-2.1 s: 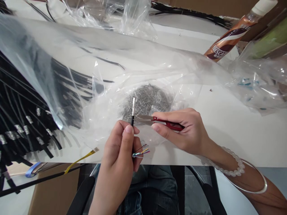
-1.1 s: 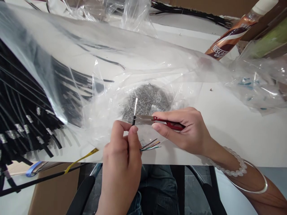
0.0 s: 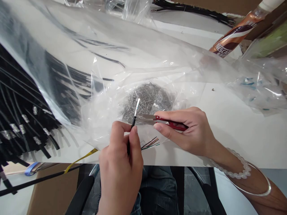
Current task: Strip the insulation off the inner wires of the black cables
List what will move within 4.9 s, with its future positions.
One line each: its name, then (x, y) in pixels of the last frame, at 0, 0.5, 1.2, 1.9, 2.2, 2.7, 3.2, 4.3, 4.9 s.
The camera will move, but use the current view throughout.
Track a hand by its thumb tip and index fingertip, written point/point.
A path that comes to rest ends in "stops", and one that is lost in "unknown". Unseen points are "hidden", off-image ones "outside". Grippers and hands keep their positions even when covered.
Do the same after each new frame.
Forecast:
left hand: (135, 133)/(134, 140) (136, 134)/(134, 141) (136, 134)/(135, 140) (137, 133)/(137, 139) (139, 132)/(138, 139) (137, 128)/(134, 139) (136, 127)/(133, 136) (129, 129)/(137, 147) (131, 132)/(139, 145)
right hand: (156, 128)/(161, 132) (156, 129)/(157, 130) (161, 127)/(160, 118) (160, 126)/(159, 116) (159, 128)/(158, 117) (156, 129)/(154, 120) (155, 126)/(153, 123) (159, 134)/(155, 122) (155, 131)/(152, 122)

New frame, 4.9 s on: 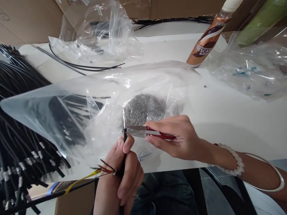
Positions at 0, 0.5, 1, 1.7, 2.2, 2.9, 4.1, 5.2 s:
black cable with stripped ends: (125, 136) (126, 134) (126, 132) (132, 132) (134, 136) (132, 137) (127, 130) (128, 129)
red-handled thread snips: (151, 133) (152, 131) (152, 131) (156, 125) (158, 124) (160, 119) (150, 127) (153, 124)
left hand: (127, 144)/(132, 156) (129, 144)/(123, 159) (128, 148)/(116, 156) (129, 153)/(117, 154) (124, 157)/(117, 156) (120, 157)/(117, 155) (129, 148)/(119, 148) (132, 144)/(125, 147)
right hand: (147, 140)/(145, 132) (146, 139)/(146, 131) (148, 136)/(147, 130) (152, 133)/(149, 124) (157, 135)/(150, 125) (156, 133)/(148, 123) (143, 128)/(158, 138) (147, 129)/(152, 134)

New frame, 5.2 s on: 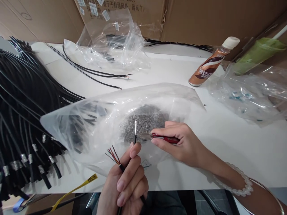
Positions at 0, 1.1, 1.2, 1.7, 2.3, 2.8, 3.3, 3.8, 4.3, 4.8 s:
left hand: (136, 157)/(132, 160) (139, 154)/(135, 156) (139, 154)/(136, 156) (139, 154)/(134, 159) (139, 152)/(139, 155) (142, 154)/(139, 156) (138, 148)/(141, 154) stops
right hand: (152, 142)/(155, 147) (154, 140)/(154, 144) (153, 141)/(153, 143) (153, 141)/(154, 145) (153, 142)/(154, 146) (152, 141)/(155, 146) (151, 141)/(154, 142) (151, 142)/(153, 140) (152, 142)/(153, 143) (152, 139)/(154, 143)

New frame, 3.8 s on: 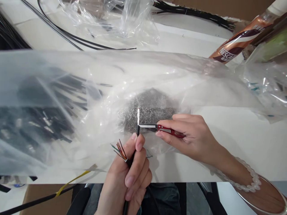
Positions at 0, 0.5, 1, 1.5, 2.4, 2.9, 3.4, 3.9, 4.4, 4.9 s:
black cable with stripped ends: (138, 131) (139, 133) (139, 131) (137, 131) (138, 133) (139, 134) (143, 132) stops
red-handled thread snips: (162, 129) (163, 129) (163, 128) (164, 124) (162, 132) (162, 131) (166, 122) (169, 121) stops
left hand: (138, 139)/(143, 149) (137, 139)/(144, 150) (139, 139)/(145, 150) (139, 143)/(141, 151) (136, 164)/(121, 164) (135, 159)/(121, 161) (142, 149)/(129, 157) (142, 132)/(148, 144) (142, 137)/(149, 149) (141, 137)/(150, 145)
right hand: (157, 134)/(157, 131) (158, 134)/(157, 135) (157, 131)/(159, 134) (158, 130)/(159, 132) (156, 138)/(158, 136) (155, 135)/(154, 133) (159, 127)/(161, 132) (161, 130)/(159, 130) (162, 128)/(160, 125) (160, 128)/(159, 122)

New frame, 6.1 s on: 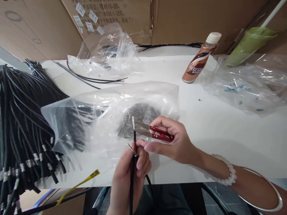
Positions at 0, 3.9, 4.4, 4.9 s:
black cable with stripped ends: (135, 139) (130, 132) (130, 131) (130, 129)
red-handled thread snips: (154, 131) (146, 128) (147, 128) (149, 120)
left hand: (135, 144)/(141, 158) (130, 138)/(135, 145) unknown
right hand: (144, 151)/(151, 137) (140, 130)/(146, 129) (140, 130)/(147, 130) (143, 123)/(152, 127)

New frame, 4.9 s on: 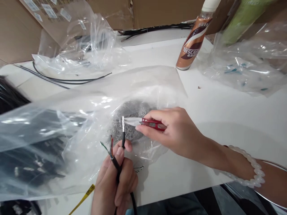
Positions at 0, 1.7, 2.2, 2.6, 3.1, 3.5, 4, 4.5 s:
black cable with stripped ends: (123, 139) hidden hidden (132, 179) (132, 187) (122, 166) (111, 171) (110, 167)
red-handled thread snips: (146, 123) (158, 162) (159, 172) (151, 165) (151, 169) (171, 136) (144, 150) (147, 131)
right hand: (138, 130)/(150, 132) (156, 168)/(142, 165) (159, 153)/(150, 173) (156, 154)/(143, 163) (155, 157)/(144, 166) (151, 160)/(140, 143) (138, 164)/(144, 171) (144, 140)/(144, 149)

